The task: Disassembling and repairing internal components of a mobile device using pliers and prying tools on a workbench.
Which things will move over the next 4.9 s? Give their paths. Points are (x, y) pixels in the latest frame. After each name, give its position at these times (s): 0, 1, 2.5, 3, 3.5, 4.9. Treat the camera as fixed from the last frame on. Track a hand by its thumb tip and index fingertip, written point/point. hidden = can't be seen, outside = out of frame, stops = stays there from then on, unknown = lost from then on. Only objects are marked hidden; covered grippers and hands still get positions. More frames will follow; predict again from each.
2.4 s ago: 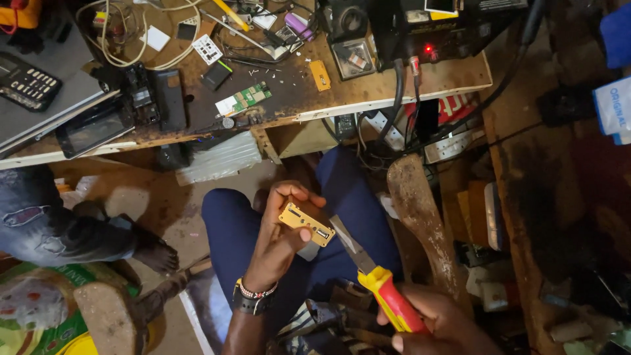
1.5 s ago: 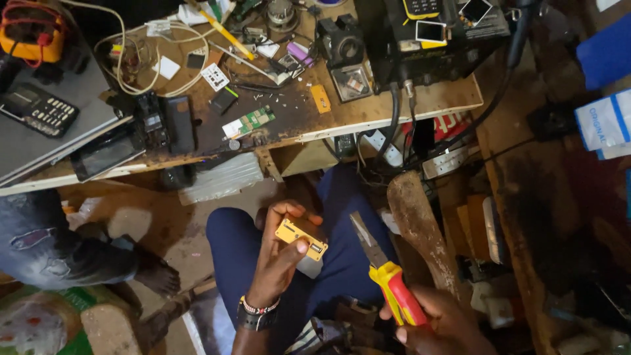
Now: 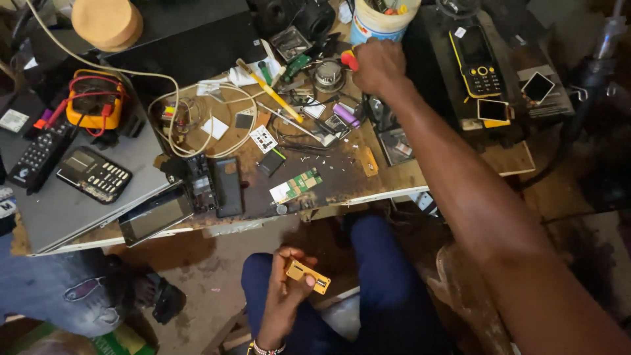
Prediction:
gold rectangular device with ports: (308, 276) (358, 205) (362, 170) (360, 169) (361, 169) (362, 175)
red and yellow pliers: (350, 60) (370, 68) stops
left hand: (312, 276)/(301, 256) (360, 208)/(341, 192) (332, 165)/(350, 158) (332, 165)/(350, 158) stops
right hand: (356, 76)/(363, 65) (390, 191)/(385, 189) (392, 173)/(380, 170) (375, 185)/(377, 168) (367, 189)/(378, 167) (364, 195)/(380, 177)

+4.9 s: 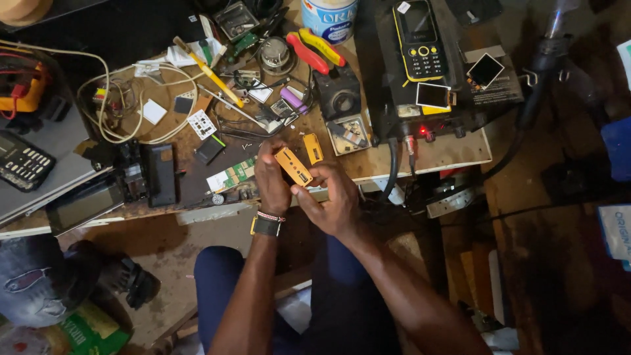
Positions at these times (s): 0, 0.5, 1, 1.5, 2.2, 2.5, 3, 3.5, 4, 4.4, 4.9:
left hand: (261, 160)/(289, 147) (262, 160)/(290, 149) (264, 160)/(290, 149) (264, 159)/(292, 150) (266, 162)/(291, 149) (270, 163)/(291, 148) (265, 161)/(290, 148) (267, 161)/(290, 148) (270, 162)/(291, 147) (277, 157)/(290, 147) (281, 157)/(287, 146)
right hand: (294, 188)/(312, 170) (294, 186)/(309, 169) (308, 177)/(309, 170) (310, 174)/(311, 171) (309, 174)/(312, 172) (309, 175)/(310, 173) (310, 174)/(310, 169) (312, 172)/(313, 168) (311, 173)/(311, 169) (313, 171)/(311, 166) (306, 177)/(306, 170)

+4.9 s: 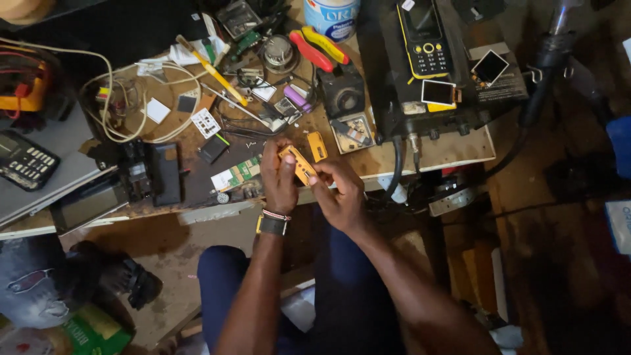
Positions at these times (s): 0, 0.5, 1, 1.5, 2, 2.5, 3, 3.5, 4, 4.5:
gold rectangular device with ports: (299, 166) (297, 167) (296, 167) (300, 173) (293, 317) (282, 326) outside (324, 348) (304, 168) (296, 164)
red and yellow pliers: (318, 49) (297, 40) (307, 34) (367, 212) (340, 306) (309, 287) (309, 298) (339, 296) (360, 284) (338, 257)
left hand: (288, 156)/(293, 145) (286, 154)/(291, 152) (285, 156)/(289, 156) (294, 166)/(293, 157) (291, 327)/(285, 293) (247, 317)/(265, 315) outside/(316, 318) (326, 335)/(331, 287) (305, 167)/(295, 133) (299, 158)/(295, 137)
right hand: (313, 175)/(313, 168) (301, 48)/(310, 47) (308, 50)/(321, 33) (369, 239)/(367, 224) (323, 352)/(334, 328) (306, 329)/(318, 323) (311, 340)/(311, 326) (338, 333)/(337, 313) (373, 322)/(354, 294) (353, 269)/(349, 290)

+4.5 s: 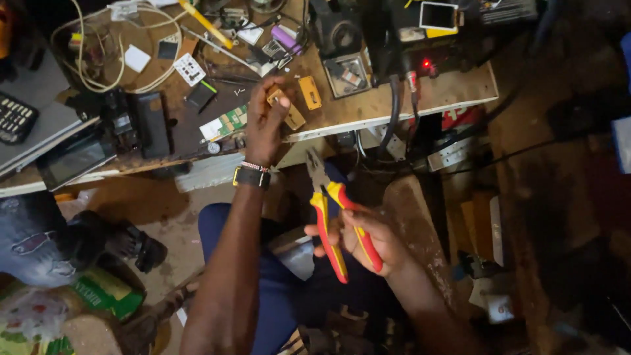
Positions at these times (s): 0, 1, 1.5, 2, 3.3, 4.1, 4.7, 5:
red and yellow pliers: (331, 200) (318, 184) (321, 181) (324, 177) (330, 174) (321, 173) stops
right hand: (347, 212)/(343, 232) (335, 182)/(336, 207) (340, 184)/(342, 207) (347, 179)/(344, 204) (348, 176)/(355, 198) (342, 169)/(342, 195) (335, 171)/(338, 196) (336, 175)/(339, 198)

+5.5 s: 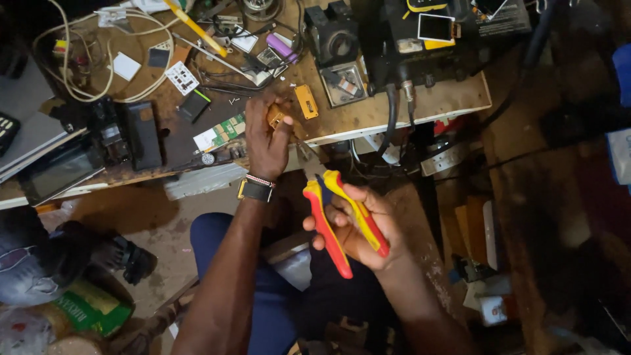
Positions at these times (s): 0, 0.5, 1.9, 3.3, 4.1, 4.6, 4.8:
gold rectangular device with ports: (282, 121) (286, 122) (281, 123) (276, 129) stops
red and yellow pliers: (326, 189) (327, 190) (327, 194) outside stops
yellow-handled brush: (199, 31) (199, 31) (199, 31) (173, 22) (179, 32) stops
right hand: (349, 183)/(351, 211) (342, 185)/(347, 211) (342, 191)/(346, 217) (228, 41)/(228, 48) (224, 12)/(227, 11) (229, 57)/(233, 31) (213, 21)/(222, 15)

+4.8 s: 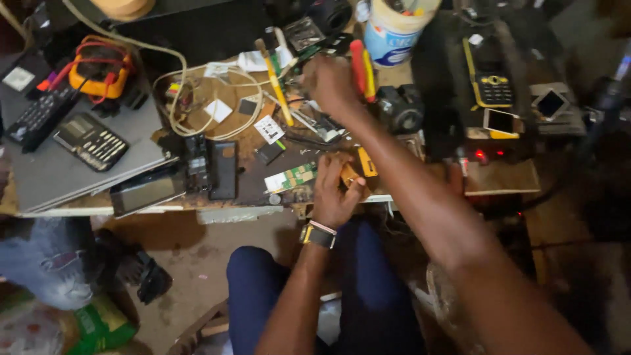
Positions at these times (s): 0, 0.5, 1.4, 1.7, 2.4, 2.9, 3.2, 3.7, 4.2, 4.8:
gold rectangular device with ports: (352, 177) (354, 175) (353, 171) (353, 172) (364, 167) (362, 162) (362, 162) (365, 166) stops
small metal nippers: hidden (309, 88) (375, 101) (416, 191) (392, 202) stops
left hand: (363, 177)/(354, 159) (362, 177)/(354, 158) (360, 169)/(353, 154) (363, 168)/(356, 154) (372, 159)/(358, 148) (380, 161)/(359, 147) (381, 162)/(360, 148) (389, 166)/(363, 152) (391, 167)/(360, 157) (389, 167)/(359, 157)
right hand: (308, 82)/(315, 78) (317, 78)/(311, 71) (390, 111)/(389, 111) (402, 197)/(431, 170) (380, 212)/(403, 198) (378, 209)/(397, 199) (376, 211)/(395, 200) (377, 204)/(397, 198) stops

